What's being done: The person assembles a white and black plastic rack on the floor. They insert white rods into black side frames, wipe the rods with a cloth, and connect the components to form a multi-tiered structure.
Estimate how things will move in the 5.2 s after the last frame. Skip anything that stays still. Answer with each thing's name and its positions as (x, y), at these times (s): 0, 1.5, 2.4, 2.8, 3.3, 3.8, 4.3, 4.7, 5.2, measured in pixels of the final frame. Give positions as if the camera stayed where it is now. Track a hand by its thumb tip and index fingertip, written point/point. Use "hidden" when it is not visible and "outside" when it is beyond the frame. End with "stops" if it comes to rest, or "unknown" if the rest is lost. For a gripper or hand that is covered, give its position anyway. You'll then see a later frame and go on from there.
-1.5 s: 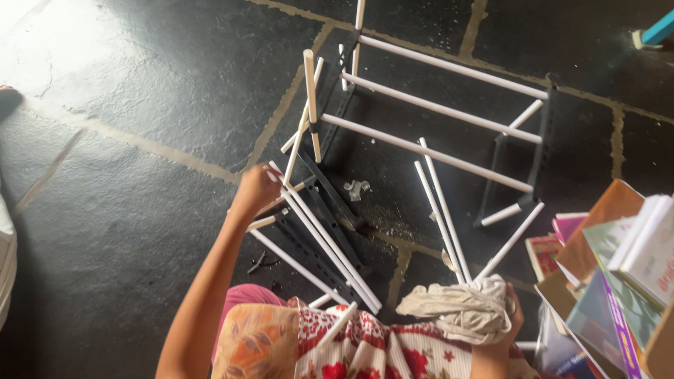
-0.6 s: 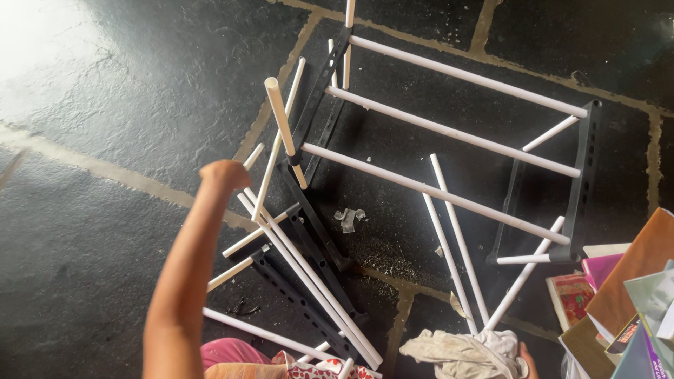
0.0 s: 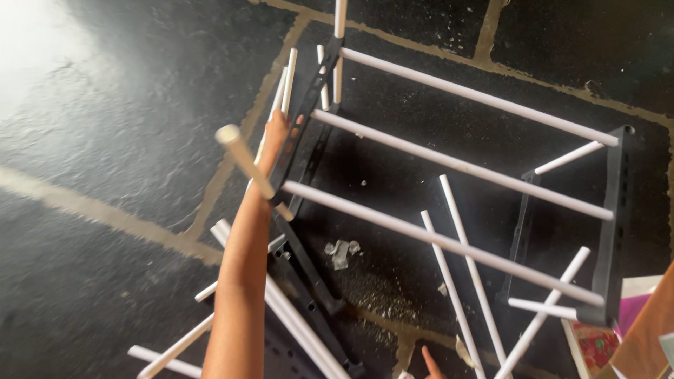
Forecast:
crumpled off-white cloth: hidden outside outside outside outside outside outside (454, 372) (410, 342)
short white rod: (279, 95) (302, 282) (400, 358) (395, 320) (377, 318) (374, 317) (390, 334) (424, 362) (448, 367)
short white rod: (322, 76) (341, 299) outside (422, 358) (406, 355) (402, 347) outside outside outside
left hand: (287, 114)/(286, 122) (305, 333)/(309, 317) (396, 377)/(395, 351) (405, 329)/(405, 318) (391, 322)/(390, 315) (385, 321)/(385, 316) (402, 345)/(406, 319) outside/(439, 340) outside/(448, 345)
right hand: (431, 343)/(438, 334) (428, 363)/(411, 347) (396, 372)/(389, 377) (401, 361)/(403, 345) (420, 355)/(425, 338) (407, 350)/(408, 340) (528, 372)/(522, 359) (463, 373)/(462, 353) (463, 350)/(444, 340)

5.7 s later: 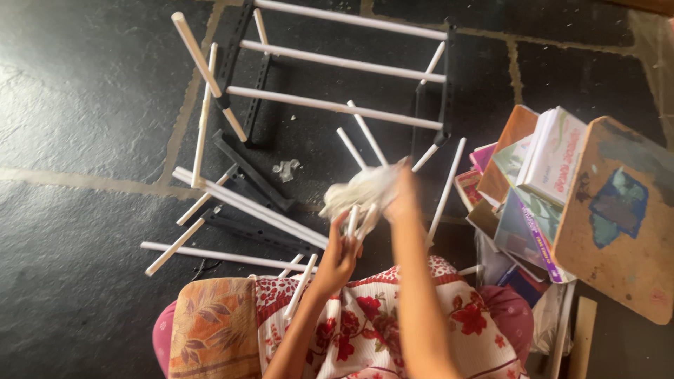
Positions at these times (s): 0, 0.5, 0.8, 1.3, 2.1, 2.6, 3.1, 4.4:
crumpled off-white cloth: (361, 194) (362, 212) (340, 220) (335, 250) (335, 264) (351, 245) (347, 241) (365, 212)
short white rod: (351, 230) (350, 234) (335, 236) (326, 199) (291, 175) (313, 194) (335, 212) (340, 257)
short white rod: (369, 219) (375, 201) (364, 203) (340, 204) (319, 197) (330, 208) (352, 203) (377, 213)
left hand: (353, 238)/(348, 210) (354, 233)/(342, 205) (347, 233)/(329, 206) (337, 205)/(339, 212) (297, 152)/(312, 160) (319, 177)/(331, 177) (346, 212)/(355, 212) (348, 227)/(349, 239)
right hand: (403, 163)/(390, 167) (392, 192)/(369, 191) (368, 208)/(349, 207) (347, 214)/(336, 223) (344, 231)/(330, 251) (381, 220)/(366, 222) (355, 220)/(356, 211) (397, 195)/(376, 197)

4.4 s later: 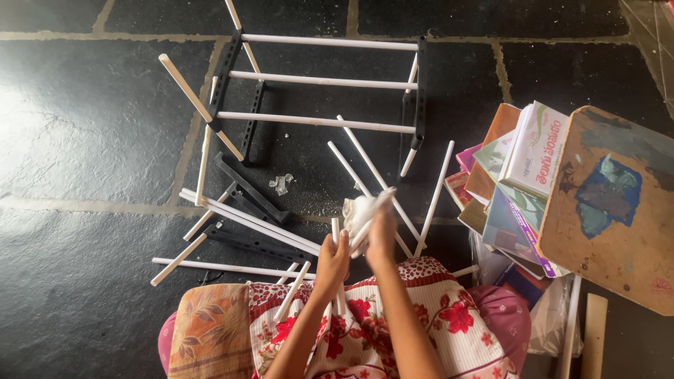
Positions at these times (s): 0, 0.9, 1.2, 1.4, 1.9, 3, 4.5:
crumpled off-white cloth: (360, 218) (333, 262) (334, 267) (339, 262) (367, 256) stops
short white rod: (338, 263) (303, 204) (263, 189) (267, 190) (360, 175) (388, 140) (479, 65)
short white rod: (372, 219) (318, 201) (282, 188) (287, 198) (440, 201) (443, 111) (431, 162)
left hand: (344, 233)/(347, 246) (310, 182)/(321, 191) (261, 164)/(276, 173) (276, 169)/(289, 178) (366, 178)/(369, 168) (385, 147)/(388, 125) (411, 183)/(410, 158)
right hand: (389, 200)/(371, 203) (329, 233)/(324, 246) (334, 245)/(330, 257) (344, 247)/(351, 243) (399, 213)/(404, 207) (423, 141)/(434, 128) (450, 70)/(450, 72)

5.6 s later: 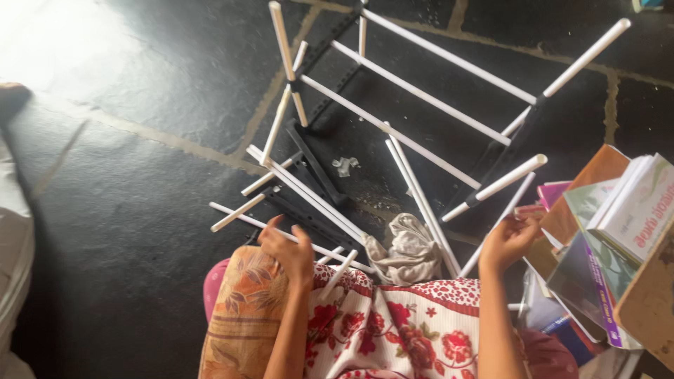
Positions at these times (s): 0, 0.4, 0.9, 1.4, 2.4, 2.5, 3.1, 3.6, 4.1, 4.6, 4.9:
black side frame with two white rods: (311, 221) (312, 226) (317, 220) (397, 170) outside outside (582, 224) (638, 209) outside outside outside
left hand: (297, 225)/(279, 214) (278, 222)/(261, 218) (263, 224)/(253, 222) (314, 203)/(314, 199) (541, 174)/(541, 148) (565, 161)/(575, 141) (461, 208)/(479, 216) (500, 123)/(509, 131) (558, 212)/(552, 207) (559, 215)/(562, 210) (556, 215)/(567, 206)
right hand: (508, 218)/(514, 222) (364, 257)/(355, 246) (356, 256)/(356, 243) (428, 247)/(432, 240) (656, 207)/outside (630, 217)/outside outside outside outside outside outside

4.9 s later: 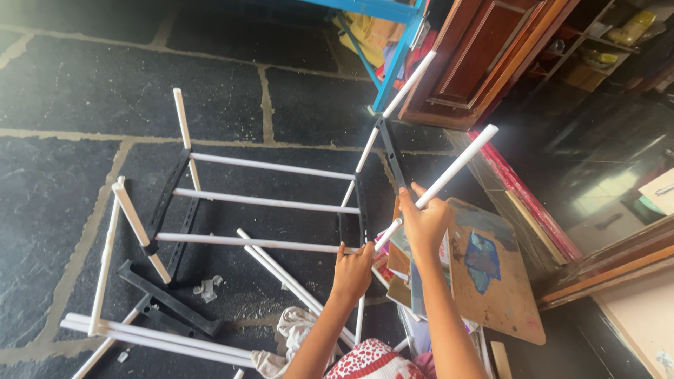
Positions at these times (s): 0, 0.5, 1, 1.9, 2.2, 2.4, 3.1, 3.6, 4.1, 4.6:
white and black plastic rack: (265, 202) (265, 202) (265, 202) (265, 202) (265, 202) (265, 202) (261, 211) (260, 221) (265, 218) (267, 221)
black side frame with two white rods: (394, 161) (388, 161) (386, 163) (385, 161) (384, 163) (383, 163) (383, 167) (377, 158) (400, 157) (396, 159)
left hand: (367, 259)/(369, 249) (370, 255)/(368, 248) (366, 258)/(368, 247) (366, 257)/(368, 248) (389, 242)/(385, 229) (394, 232)/(389, 224) (306, 256)/(300, 246) (319, 266)/(312, 259) stops
right hand: (402, 190)/(413, 183) (397, 195)/(409, 186) (394, 195)/(407, 186) (393, 197)/(406, 187) (392, 198)/(406, 187) (391, 203)/(403, 188) (392, 214)/(404, 192) (378, 182)/(394, 178) (378, 119)/(387, 119) (376, 124)/(386, 124)

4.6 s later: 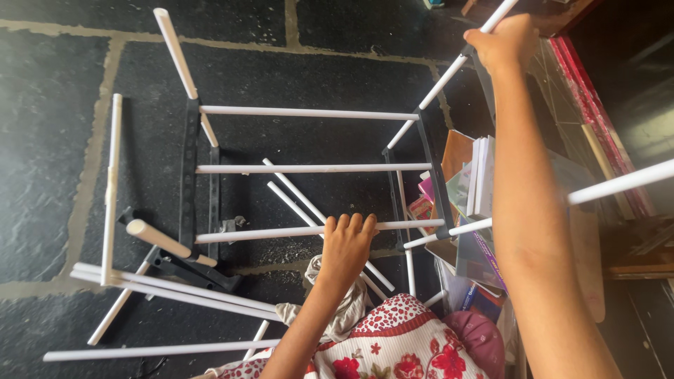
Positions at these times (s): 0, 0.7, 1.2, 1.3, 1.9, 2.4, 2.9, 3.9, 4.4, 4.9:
white and black plastic rack: (314, 168) (329, 182) stops
black side frame with two white rods: (485, 89) (514, 142) stops
black side frame with two white rods: (187, 272) (187, 272) (187, 272) (187, 272) (223, 277) (221, 263) (261, 291) (74, 177) (124, 90) (139, 91)
bunch of long white rods: (177, 292) (177, 292) (198, 288) (200, 292) (195, 302) (185, 311) (211, 310) (212, 348) stops
left hand: (375, 229)/(370, 219) (296, 292)/(298, 273) (208, 296)/(194, 296) (214, 286)/(195, 288) (221, 299)/(185, 288) (212, 309)/(182, 296) (231, 309)/(208, 303) (95, 249)/(121, 249) (122, 118)/(110, 142) (146, 120)/(133, 144)
right hand: (469, 35)/(483, 34) (388, 199)/(408, 194) (319, 316)/(315, 301) (322, 319)/(323, 308) (250, 296)/(255, 278) (263, 295)/(264, 281) (321, 332)/(330, 320) (247, 305)/(243, 292) (157, 253)/(163, 210) (144, 249)/(144, 228)

